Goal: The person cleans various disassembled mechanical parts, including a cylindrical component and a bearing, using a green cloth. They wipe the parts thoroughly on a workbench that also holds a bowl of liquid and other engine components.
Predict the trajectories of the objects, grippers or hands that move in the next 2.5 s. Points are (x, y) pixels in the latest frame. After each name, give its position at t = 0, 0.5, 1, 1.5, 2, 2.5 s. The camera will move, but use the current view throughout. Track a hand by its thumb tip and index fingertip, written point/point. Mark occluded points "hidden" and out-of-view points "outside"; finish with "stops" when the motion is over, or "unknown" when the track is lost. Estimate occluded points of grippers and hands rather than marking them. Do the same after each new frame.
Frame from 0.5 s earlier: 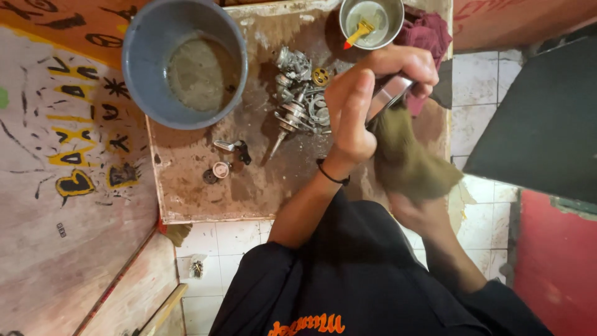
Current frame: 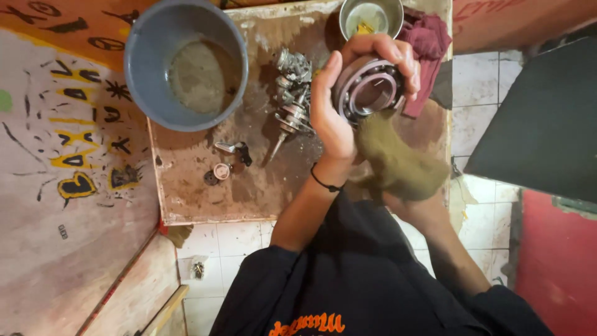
steel ball bearing: (370, 92) (380, 87) (368, 101) (376, 115) (355, 91) (360, 106)
olive green cloth: (399, 161) (415, 150) (401, 167) (504, 98) (390, 152) (411, 151)
left hand: (334, 57)/(385, 72) (330, 38)/(404, 55) (355, 66)/(368, 76) (359, 83)/(384, 105) (289, 61)/(356, 62) (299, 83)/(372, 68)
right hand: (377, 181)/(380, 158) (389, 155)/(391, 129) (366, 176)/(370, 155) (469, 97)/(496, 81) (370, 179)/(370, 154) (399, 147)/(402, 133)

